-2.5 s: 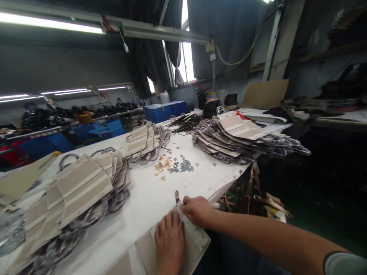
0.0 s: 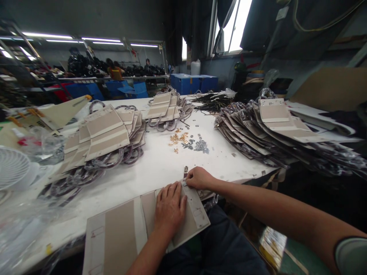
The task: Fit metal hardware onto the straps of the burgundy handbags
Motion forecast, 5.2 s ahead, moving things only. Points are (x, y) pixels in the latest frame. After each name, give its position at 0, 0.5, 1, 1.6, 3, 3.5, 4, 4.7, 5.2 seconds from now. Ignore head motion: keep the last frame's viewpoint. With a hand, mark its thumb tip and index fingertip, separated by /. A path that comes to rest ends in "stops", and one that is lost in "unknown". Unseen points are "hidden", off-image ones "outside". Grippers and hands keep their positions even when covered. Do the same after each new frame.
burgundy handbag panel with beige backing: (146, 228) (149, 215) (147, 218) (145, 221) (150, 207) (145, 225) (146, 230) stops
small silver slotted washer: hidden hidden hidden hidden (191, 144) (194, 167) (194, 189) (192, 199) (192, 199)
left hand: (182, 196)/(181, 183) (181, 191)/(182, 180) (181, 184)/(184, 179) (181, 186)/(185, 181) (180, 185)/(185, 182) (182, 185)/(186, 183) stops
right hand: (190, 181)/(186, 183) (188, 181)/(184, 180) (191, 181)/(187, 181) (192, 181)/(188, 183) (192, 147)/(192, 147) (197, 169)/(198, 169) (196, 188)/(194, 190) (193, 195)/(189, 199) (193, 194)/(190, 197)

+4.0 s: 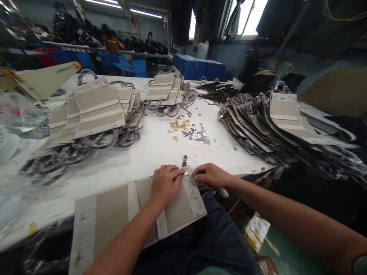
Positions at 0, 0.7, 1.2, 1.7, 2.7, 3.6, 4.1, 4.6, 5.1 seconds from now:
small silver slotted washer: (193, 180) (190, 190) (190, 189) (190, 189) (189, 190) (189, 184) (193, 181) (194, 186) (197, 187)
right hand: (196, 179)/(192, 180) (191, 186)/(186, 189) (191, 185)/(187, 187) (192, 185)/(188, 188) (192, 186)/(188, 189) (191, 179)/(186, 182) (196, 182)/(190, 183) (195, 189)/(192, 186) (202, 185)/(196, 187)

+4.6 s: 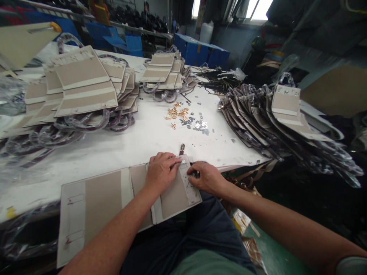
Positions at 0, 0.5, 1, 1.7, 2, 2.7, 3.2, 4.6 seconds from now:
right hand: (191, 178)/(188, 174) (199, 174)/(192, 176) (188, 178)/(190, 179) (191, 178)/(190, 180) (193, 174)/(188, 172) (186, 175)/(182, 176) (185, 175)/(182, 174) (198, 130)/(198, 146)

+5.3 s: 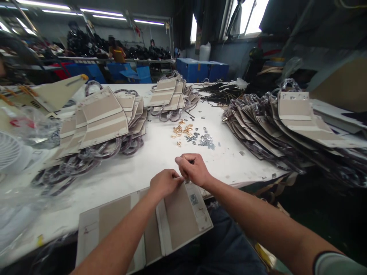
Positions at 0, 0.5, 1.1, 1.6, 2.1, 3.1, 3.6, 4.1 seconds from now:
flat metal tool with wrapped grip: (186, 170) (180, 171) (188, 171) (190, 174) (205, 185) (195, 190) (181, 194) (192, 192)
right hand: (175, 158)/(186, 173) (170, 166)/(184, 177) (186, 158)/(193, 174) (182, 164)/(191, 176) (200, 168)/(206, 185) (188, 180)/(198, 192) (165, 192)/(183, 197) (185, 177)/(196, 195)

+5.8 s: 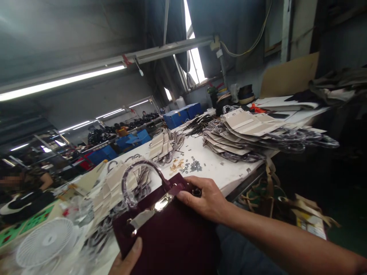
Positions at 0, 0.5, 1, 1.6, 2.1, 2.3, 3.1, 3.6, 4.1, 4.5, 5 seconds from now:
burgundy handbag panel with beige backing: (169, 233) (185, 229) (185, 227) (208, 218) (206, 226) (201, 228) (200, 234) (202, 239) (192, 230) (194, 227) (197, 223)
right hand: (179, 193)/(178, 189) (191, 184)/(201, 192) (191, 187)/(199, 195) (193, 194)/(191, 192) (198, 197)/(197, 197) (201, 200)/(200, 200) (195, 211)/(204, 211) (195, 215)/(206, 220) (191, 202)/(198, 203) (195, 191)/(204, 200) (198, 188)/(207, 199)

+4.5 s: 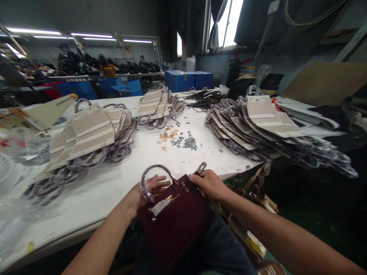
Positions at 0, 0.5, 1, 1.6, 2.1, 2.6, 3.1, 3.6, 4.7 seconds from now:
burgundy handbag panel with beige backing: (177, 218) (180, 212) (181, 210) (182, 212) (178, 204) (177, 198) (178, 199) (179, 199) (172, 188)
flat metal tool with wrapped grip: (216, 205) (216, 205) (216, 205) (216, 205) (216, 205) (178, 148) (154, 158) (155, 162) hidden
left hand: (160, 178)/(165, 180) (162, 193)/(153, 183) (158, 197)/(150, 185) (159, 198)/(151, 187) (166, 186)/(161, 187) (167, 184)/(159, 188) (163, 185)/(159, 188) (163, 185)/(160, 188) (163, 181)/(158, 189)
right hand: (189, 176)/(198, 190) (192, 172)/(198, 187) (197, 172)/(207, 189) (200, 174)/(209, 191) (189, 174)/(195, 181) (185, 124)/(185, 132) (154, 149)/(156, 155) (151, 154)/(154, 159) (162, 205)/(162, 196)

